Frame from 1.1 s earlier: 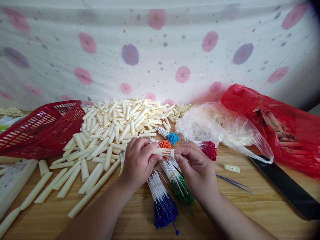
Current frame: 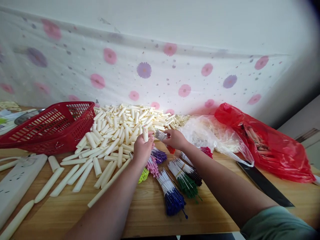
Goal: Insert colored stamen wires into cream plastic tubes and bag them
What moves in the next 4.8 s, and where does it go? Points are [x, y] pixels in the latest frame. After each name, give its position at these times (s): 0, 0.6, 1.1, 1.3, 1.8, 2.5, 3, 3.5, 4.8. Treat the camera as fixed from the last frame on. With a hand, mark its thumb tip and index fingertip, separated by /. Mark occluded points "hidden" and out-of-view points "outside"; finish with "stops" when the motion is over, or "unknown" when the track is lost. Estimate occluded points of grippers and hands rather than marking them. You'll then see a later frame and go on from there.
cream slotted plastic tube: [146, 135] [152, 137] [154, 137] [152, 134] [153, 136] [132, 130] [135, 131] [149, 134] [146, 134]
bundle of orange-tipped wires: [166, 141] [167, 155] [170, 144] [168, 146] [175, 152] [168, 147] [172, 151] stops
bundle of purple-tipped wires: [158, 154] [158, 154] [158, 154] [158, 154] [158, 154] [158, 154] [158, 154] [162, 142] [161, 150]
left hand: [156, 136]/[153, 133] [162, 139]/[161, 135] [164, 139]/[160, 137] [163, 138]/[160, 142] [163, 139]/[161, 143] [144, 130]/[141, 133] [145, 131]/[143, 133] [160, 137]/[161, 136] [156, 134]/[156, 132]
right hand: [163, 141]/[162, 138] [158, 145]/[163, 141] [161, 131]/[161, 126] [159, 133]/[160, 128] [156, 139]/[159, 141] [154, 144]/[157, 140] [151, 148]/[149, 137] [157, 133]/[156, 124] [151, 130]/[153, 136]

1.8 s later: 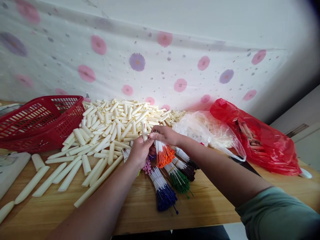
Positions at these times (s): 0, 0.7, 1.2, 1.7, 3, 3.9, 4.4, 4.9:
cream slotted plastic tube: [145, 133] [123, 127] [125, 127] [140, 131] [137, 130] [130, 128] [123, 129] [127, 127]
bundle of orange-tipped wires: [162, 150] [159, 143] [161, 148] stops
bundle of purple-tipped wires: [151, 154] [151, 154] [149, 151] [152, 139] [150, 147] [154, 142] [152, 151] [152, 151]
bundle of light-blue-tipped wires: [170, 136] [170, 136] [170, 136] [170, 136] [170, 136] [170, 136] [170, 136] [162, 134]
left hand: [155, 135]/[154, 140] [135, 126]/[133, 130] [137, 127]/[135, 130] [152, 133]/[153, 132] [147, 130]/[149, 128] [141, 129]/[138, 128] [134, 127]/[132, 127] [139, 127]/[137, 129]
right hand: [148, 136]/[152, 137] [147, 141]/[151, 137] [144, 145]/[142, 134] [149, 129]/[149, 120] [142, 126]/[145, 132] [145, 137]/[142, 125] [141, 138]/[142, 133] [164, 135]/[165, 132]

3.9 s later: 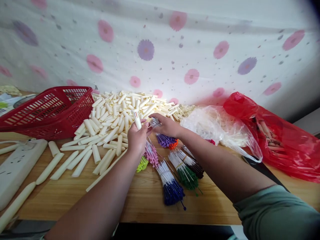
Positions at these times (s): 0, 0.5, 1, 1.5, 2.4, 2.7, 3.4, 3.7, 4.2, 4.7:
cream slotted plastic tube: [138, 121] [131, 121] [135, 119] [146, 123] [149, 126] [148, 125] [140, 121] [152, 129] [161, 141] [155, 134]
bundle of purple-tipped wires: [162, 135] [159, 145] stops
bundle of light-blue-tipped wires: [178, 131] [178, 131] [170, 127] [172, 128] [168, 143] [167, 146] [175, 132] stops
left hand: [149, 122]/[146, 121] [142, 119]/[140, 120] [147, 120]/[144, 121] [156, 125]/[154, 116] [157, 128]/[157, 119] [157, 128]/[156, 118] [150, 120]/[151, 119] [164, 131]/[164, 131] [173, 143]/[174, 143] [168, 139]/[169, 138]
right hand: [153, 130]/[149, 118] [148, 131]/[149, 126] [171, 129]/[172, 126] [170, 132]/[169, 126] [156, 136]/[155, 128] [154, 135]/[155, 127] [168, 124]/[167, 120] [179, 131]/[179, 130] [175, 133]/[176, 131] [179, 130]/[180, 129]

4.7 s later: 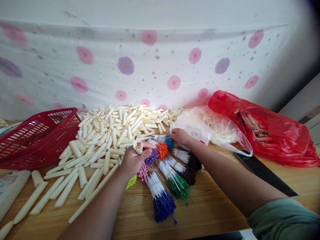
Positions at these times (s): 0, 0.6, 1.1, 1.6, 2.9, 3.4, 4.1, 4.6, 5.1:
cream slotted plastic tube: [138, 147] [156, 153] [153, 153] [156, 161] [165, 157] [164, 153] [163, 150] [169, 155] [170, 156]
left hand: [152, 150]/[154, 149] [167, 160]/[167, 161] [165, 161]/[168, 160] [164, 160]/[163, 160] [165, 160]/[164, 154] [163, 157]/[162, 150] [167, 157]/[165, 161] [174, 164]/[171, 168] [174, 164]/[170, 168]
right hand: [169, 137]/[170, 136] [169, 156]/[166, 151] [174, 152]/[171, 149] unknown

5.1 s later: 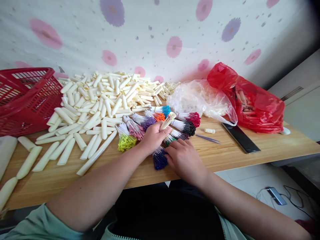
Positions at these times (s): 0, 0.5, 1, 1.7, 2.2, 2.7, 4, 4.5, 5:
cream slotted plastic tube: [167, 121] [166, 123] [155, 121] [146, 119] [154, 125] [158, 120] [158, 114] [158, 116] [171, 128]
dark-blue-tipped wire: hidden hidden [165, 127] [165, 120] [184, 114] [175, 112] [162, 113] hidden hidden
left hand: [171, 128]/[167, 132] [168, 128]/[165, 132] [167, 125]/[162, 131] [162, 120]/[162, 124] [162, 120]/[161, 122] [163, 121]/[161, 115] [157, 117]/[153, 111] [161, 120]/[157, 124] [164, 132]/[163, 134]
right hand: [167, 154]/[169, 156] [177, 146]/[179, 151] [171, 121]/[169, 124] [174, 112]/[171, 114] [194, 121]/[187, 114] [181, 116]/[175, 111] [170, 113]/[168, 116] [180, 138]/[179, 141] [175, 141]/[177, 143]

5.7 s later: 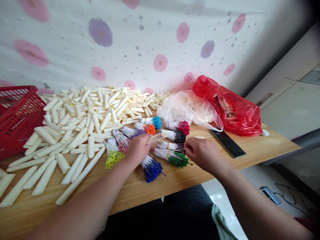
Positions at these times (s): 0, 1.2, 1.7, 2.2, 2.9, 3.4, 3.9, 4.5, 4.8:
cream slotted plastic tube: [155, 138] [141, 128] [137, 130] [141, 134] [144, 134] [144, 134] [148, 130] stops
green-tipped wire: [183, 149] [155, 130] [151, 133] [152, 131] [168, 126] [159, 125] [167, 120] stops
left hand: [151, 141]/[151, 144] [154, 135]/[153, 138] [152, 134]/[152, 138] [150, 134]/[151, 136] [151, 131]/[152, 132] [150, 132]/[152, 133] [151, 132]/[151, 127] [150, 131]/[148, 130] [150, 132]/[148, 130]
right hand: [187, 147]/[187, 152] [156, 128]/[156, 130] [156, 130]/[154, 125] [154, 129]/[155, 131] [177, 130]/[175, 129] [167, 131]/[165, 129] [169, 125]/[169, 121] [170, 126]/[169, 124] [169, 126]/[168, 124]

